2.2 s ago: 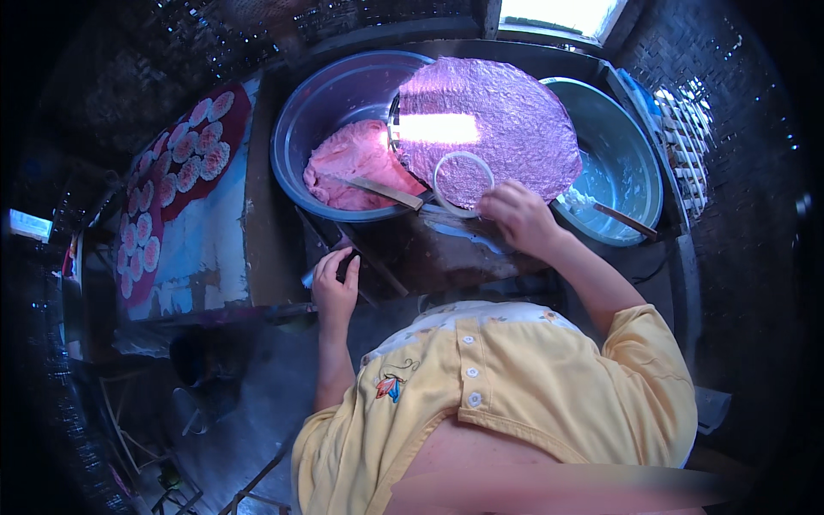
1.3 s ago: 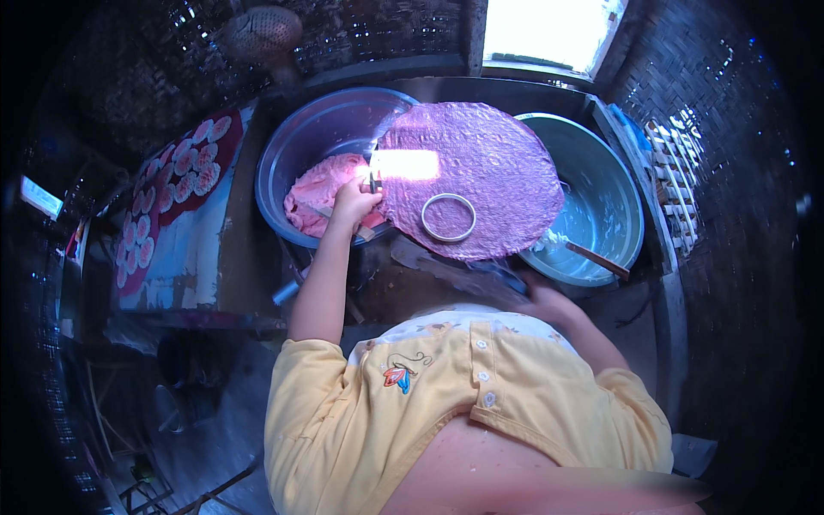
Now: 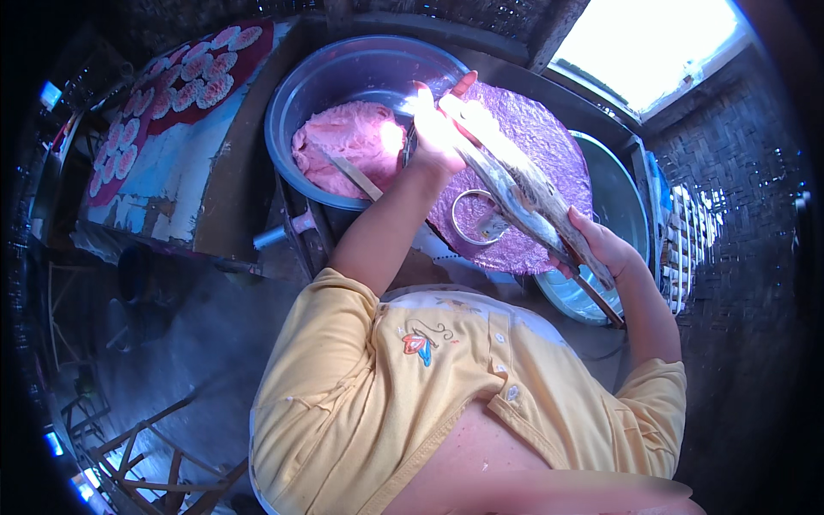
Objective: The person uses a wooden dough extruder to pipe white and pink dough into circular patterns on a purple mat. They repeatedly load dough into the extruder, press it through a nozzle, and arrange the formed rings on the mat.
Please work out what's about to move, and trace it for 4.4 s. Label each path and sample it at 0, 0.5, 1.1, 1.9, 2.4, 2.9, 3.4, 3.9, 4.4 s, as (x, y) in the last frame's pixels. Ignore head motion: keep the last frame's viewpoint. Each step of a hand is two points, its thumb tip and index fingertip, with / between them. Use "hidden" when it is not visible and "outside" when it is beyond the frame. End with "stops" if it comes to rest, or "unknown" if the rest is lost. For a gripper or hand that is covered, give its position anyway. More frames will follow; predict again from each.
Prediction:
extruder barrel with tapered wooden handles: (505, 193) (493, 193) (498, 209) (588, 234) (514, 173) (190, 177) (147, 203) (136, 181) (109, 217)
wooden-handled plunger with white peg: (528, 180) (501, 173) (513, 204) (623, 209) (718, 271) (364, 71) (180, 93) (161, 94) (116, 128)
dark wooden spatula: (599, 300) (599, 300) (599, 300) (599, 300) (599, 300) (599, 300) (580, 274) (591, 242) (574, 257)
scoop of white dough: (550, 256) (550, 256) (550, 256) (550, 256) (550, 256) (550, 256) (550, 256) (538, 240) (537, 237)
left hand: (412, 84)/(474, 78) (378, 80)/(437, 68) (385, 103)/(453, 94) (594, 240)/(610, 218) (548, 140)/(574, 142) (177, 163)/(203, 147) (122, 217)/(148, 197) (121, 204)/(146, 175) (96, 243)/(118, 213)
right hand: (571, 206)/(548, 241) (536, 196)/(524, 223) (544, 226)/(530, 246) (612, 219)/(642, 176) (748, 305)/(752, 308) (506, 273)/(536, 208) (565, 286)/(568, 276) (553, 242)/(545, 236) (538, 263)/(540, 264)

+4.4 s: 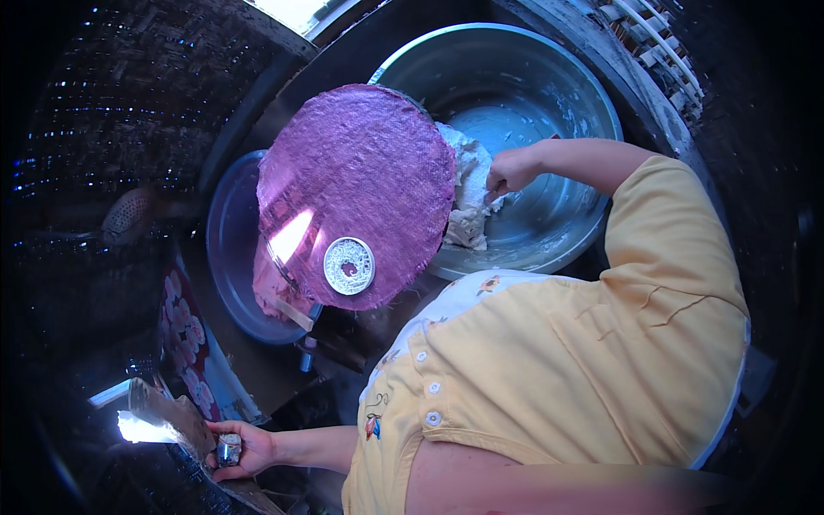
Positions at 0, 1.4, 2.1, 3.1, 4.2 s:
extruder barrel with tapered wooden handles: (212, 453) (260, 362) (275, 326) (267, 317) (292, 264)
wooden-handled plunger with white peg: (180, 425) (328, 362) (318, 373) (328, 371) (356, 347)
dark wooden spatula: (505, 184) (425, 281) (255, 493) (256, 509) outside
scoop of white dough: (471, 180) (293, 340) (230, 489) (223, 499) outside
left hand: (212, 475)/(208, 462) (257, 342)/(233, 330) (277, 331)/(255, 302) (274, 325)/(247, 292) (310, 274)/(285, 231)
right hand: (494, 203)/(502, 195) (485, 230)/(453, 234) (275, 383)/(273, 392) (270, 397)/(267, 410) (265, 361)/(228, 354)

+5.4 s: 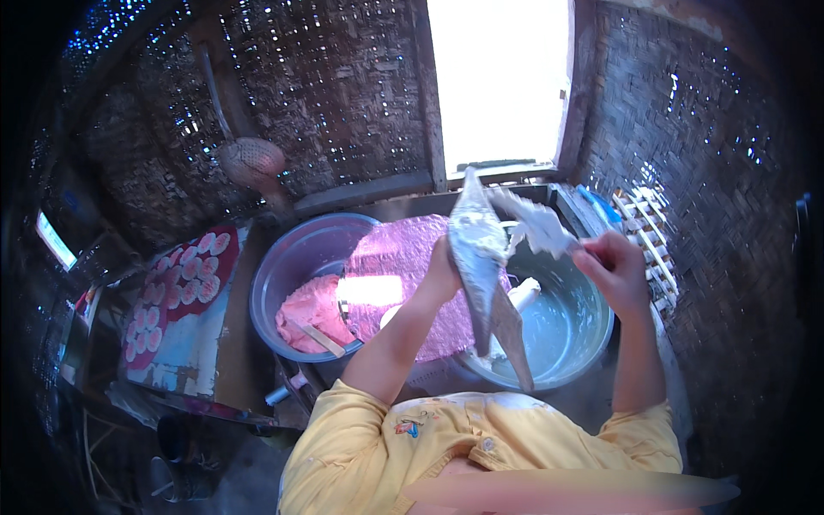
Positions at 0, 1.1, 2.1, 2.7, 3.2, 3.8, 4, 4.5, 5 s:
extruder barrel with tapered wooden handles: (478, 242) (312, 250) (370, 313) (389, 292) (405, 304) (431, 298) (425, 304) (378, 268) (315, 340)
wooden-handled plunger with white peg: (507, 324) (442, 291) (400, 275) (405, 260) (422, 228) (446, 261) (439, 269) (399, 238) (273, 326)
dark wooden spatula: (566, 241) (569, 332) (527, 362) stops
scoop of white dough: (480, 236) hidden (369, 306) hidden hidden hidden hidden hidden hidden
left hand: (490, 251)/(484, 230) (336, 233)/(336, 222) (389, 332)/(385, 292) (400, 300)/(395, 284) (355, 258)/(324, 146) (356, 228)/(371, 215) (350, 237)/(360, 231) (306, 216)/(329, 203) (306, 296)/(300, 294)
right hand: (574, 254)/(582, 257) (552, 329)/(565, 322) (406, 342)/(386, 270) (416, 327)/(414, 276) (528, 282)/(453, 311) (475, 273)/(469, 294) (483, 284)/(472, 304) (434, 278)/(431, 279) (436, 312)/(442, 311)

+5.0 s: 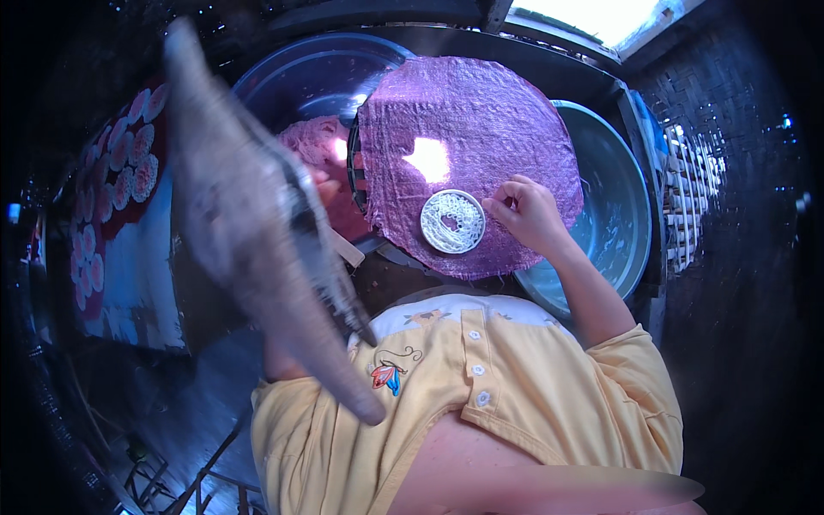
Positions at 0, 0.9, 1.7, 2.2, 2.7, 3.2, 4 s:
white ring mold: (452, 220) (446, 200) (426, 182) (412, 170) (412, 170) (412, 170) hidden
extruder barrel with tapered wooden handles: (309, 232) (225, 269) (308, 164) (433, 164) (443, 153) (451, 134) (366, 87)
wooden-handled plunger with white peg: (245, 219) (158, 296) (387, 133) (494, 95) (472, 112) (471, 97) (412, 78)
left hand: (294, 165)/(281, 159) (263, 230)/(237, 232) (331, 165)/(315, 142) (279, 7)/outside (305, 44)/(353, 35) (315, 35)/(354, 35) (391, 113)/(377, 83)
right hand: (490, 204)/(495, 202) (482, 187)/(488, 187) (466, 198)/(413, 198) (583, 138)/(496, 206) (534, 135)/(501, 175) (532, 128)/(524, 159) (463, 150)/(424, 128)

